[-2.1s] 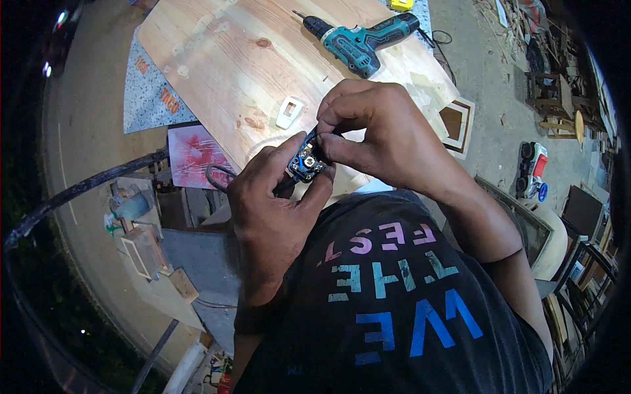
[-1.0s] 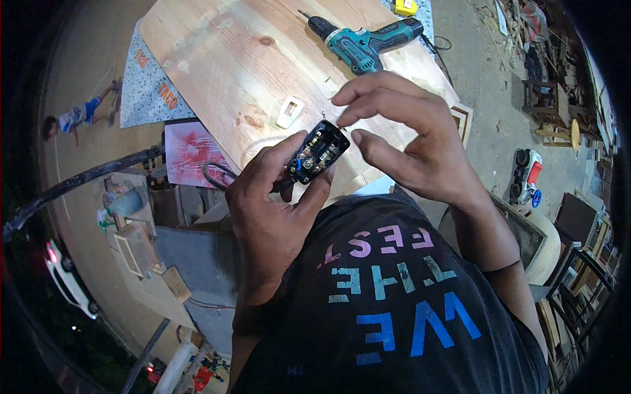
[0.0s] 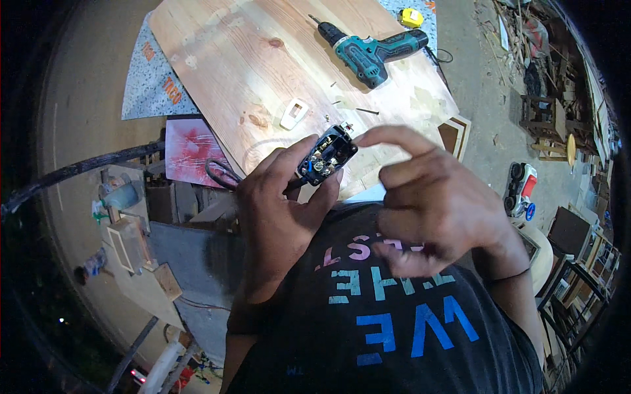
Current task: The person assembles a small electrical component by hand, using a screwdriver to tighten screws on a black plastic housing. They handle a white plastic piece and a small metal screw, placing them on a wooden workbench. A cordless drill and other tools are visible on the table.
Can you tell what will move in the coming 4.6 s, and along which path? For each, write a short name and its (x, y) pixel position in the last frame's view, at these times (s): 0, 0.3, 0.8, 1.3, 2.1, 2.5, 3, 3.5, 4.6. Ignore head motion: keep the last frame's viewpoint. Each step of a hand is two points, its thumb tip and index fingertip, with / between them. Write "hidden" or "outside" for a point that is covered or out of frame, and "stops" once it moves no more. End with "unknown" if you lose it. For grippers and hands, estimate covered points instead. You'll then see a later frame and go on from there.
black switch housing with cord: (327, 156) (328, 162) (332, 161) (318, 159) (366, 247) (379, 268) (380, 272) stops
thin dark screwdriver bit: (367, 110) (367, 110) (367, 110) (367, 110) (426, 186) (406, 259) (399, 263) stops
left hand: (342, 173)/(314, 133) (347, 180)/(321, 141) (347, 178)/(323, 138) (327, 177)/(305, 141) (369, 266)/(365, 220) (379, 289)/(384, 241) (381, 292)/(385, 247) stops
right hand: (380, 242)/(410, 226) (371, 250)/(387, 230) (374, 241)/(392, 221) (415, 173)/(432, 173) (439, 189)/(439, 176) (424, 258)/(419, 246) (416, 259)/(412, 251) stops

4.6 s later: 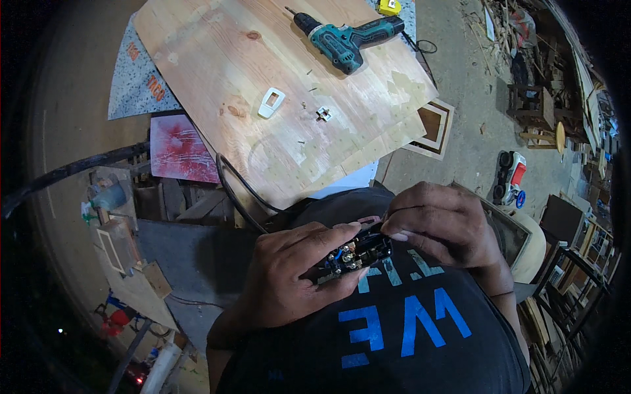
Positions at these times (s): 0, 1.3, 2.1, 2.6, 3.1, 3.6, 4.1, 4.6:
black switch housing with cord: (356, 251) (353, 248) (354, 247) (354, 247) (254, 198) (229, 178) (232, 176) (240, 175)
thin dark screwdriver bit: (370, 234) (368, 226) (368, 229) (368, 230) (345, 131) (327, 131) (322, 131) (322, 131)
left hand: (359, 272)/(360, 223) (357, 268)/(352, 218) (359, 266)/(352, 218) (358, 267)/(351, 219) (273, 223)/(242, 180) (244, 196)/(209, 164) (246, 194)/(213, 164) (253, 195)/(222, 160)
right hand: (396, 238)/(387, 226) (395, 231)/(388, 221) (391, 232)/(383, 222) (394, 232)/(384, 219) (362, 131)/(360, 124) (341, 135)/(339, 127) (317, 101)/(317, 96) (310, 105)/(312, 102)

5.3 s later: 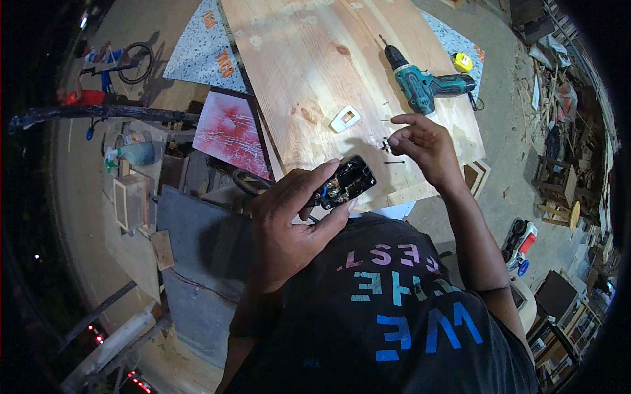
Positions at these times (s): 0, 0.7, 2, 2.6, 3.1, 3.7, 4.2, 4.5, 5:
black switch housing with cord: (343, 183) (348, 182) (350, 176) (356, 174) (356, 167) (351, 152) (349, 146) (346, 152) (341, 160)
small brass metal piece: hidden (398, 167) (378, 173) (372, 176) hidden hidden hidden (368, 147) hidden
left hand: (343, 201)/(337, 157) (347, 200)/(341, 161) (351, 197)/(343, 156) (358, 194)/(349, 157) (356, 189)/(345, 152) (348, 175)/(344, 140) (348, 168)/(340, 136) (351, 168)/(337, 137) (347, 178)/(329, 141)
right hand: (393, 138)/(390, 133) (406, 173)/(401, 160) (388, 178)/(385, 173) (384, 176)/(383, 169) (378, 173)/(381, 164) (360, 151)/(373, 147) (359, 146)/(369, 144) (380, 154)/(375, 147) (424, 157)/(424, 145)

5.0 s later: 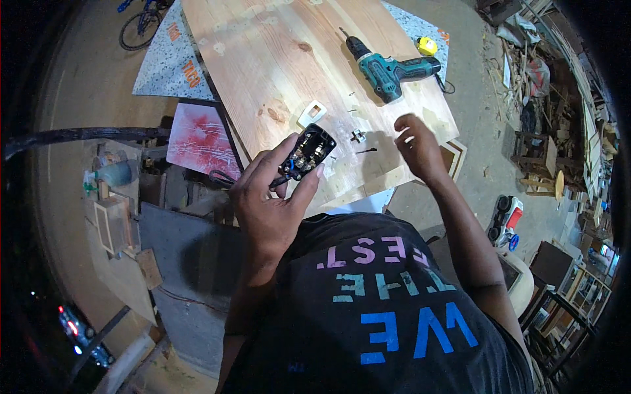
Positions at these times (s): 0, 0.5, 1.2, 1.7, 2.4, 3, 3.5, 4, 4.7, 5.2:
black switch housing with cord: (308, 153) (314, 153) (324, 142) (327, 142) (326, 143) (332, 148) (338, 155) (349, 159) (358, 165) (357, 168)
thin dark screwdriver bit: (366, 151) (365, 148) (364, 153) (345, 139) (347, 141) (358, 149) (376, 174) (396, 167) (388, 166) (390, 163)
left hand: (315, 170)/(294, 135) (321, 172)/(300, 133) (337, 162)/(307, 123) (335, 162)/(308, 124) (332, 165)/(307, 123) (341, 173)/(316, 128) (344, 174)/(323, 130) (360, 184)/(334, 135) (357, 194)/(344, 145) (356, 194)/(343, 145)
right hand: (395, 142)/(394, 131) (379, 152)/(378, 144) (385, 167)/(393, 152) (361, 161)/(362, 148) (363, 155)/(366, 147) (378, 159)/(388, 143) (390, 188)/(395, 180) (398, 188)/(409, 171) (404, 171)/(411, 154) (404, 172)/(409, 157)

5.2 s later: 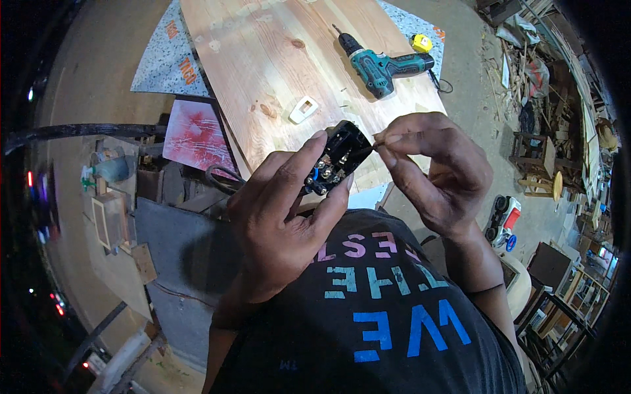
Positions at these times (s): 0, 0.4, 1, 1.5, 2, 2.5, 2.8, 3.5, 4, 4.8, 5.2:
black switch housing with cord: (338, 157) (343, 157) (342, 160) (343, 160) (341, 158) (268, 145) (270, 145) (282, 142) (287, 144) stops
thin dark screwdriver bit: (368, 149) (374, 150) (373, 151) (379, 150) (392, 142) (369, 134) (368, 135) stops
left hand: (338, 184)/(322, 133) (340, 185)/(325, 135) (344, 186)/(328, 134) (345, 187)/(329, 134) (344, 184)/(326, 133) (279, 159)/(254, 130) (277, 159)/(256, 133) (286, 156)/(269, 131) (294, 156)/(276, 132) stops
right hand: (387, 160)/(390, 143) (388, 156)/(395, 139) (387, 154)/(391, 141) (395, 152)/(401, 138) (411, 144)/(418, 129) (373, 135)/(374, 131) (371, 121)/(374, 120) (351, 107)/(349, 104) (352, 111)/(351, 107) (352, 108)/(351, 107) (360, 109)/(356, 105)

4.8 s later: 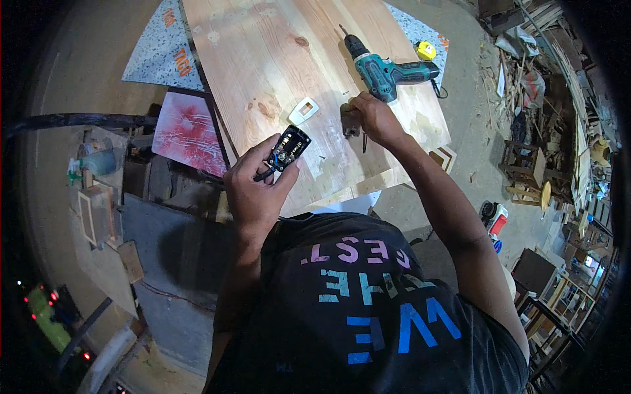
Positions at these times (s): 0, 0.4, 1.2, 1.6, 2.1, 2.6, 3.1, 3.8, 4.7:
black switch housing with cord: (287, 149) (287, 150) (292, 149) (293, 150) (291, 150) (292, 151) (297, 150) stops
small white rocker piece: (351, 131) (351, 131) (351, 131) (351, 131) (351, 131) (352, 133) (354, 133) (367, 133) (353, 131)
left hand: (294, 163)/(276, 138) (294, 163)/(276, 138) (301, 162)/(284, 137) (298, 163)/(282, 137) (297, 162)/(282, 138) (299, 163)/(282, 140) (300, 163)/(285, 138) (306, 165)/(291, 138) (308, 167)/(292, 141)
right hand: (352, 112)/(352, 111) (361, 114)/(356, 109) (362, 131)/(357, 122) (362, 122)/(361, 116) (375, 121)/(375, 112) (355, 145)/(357, 127) (358, 141)/(356, 127) (374, 140)/(358, 115) (365, 134)/(343, 120)

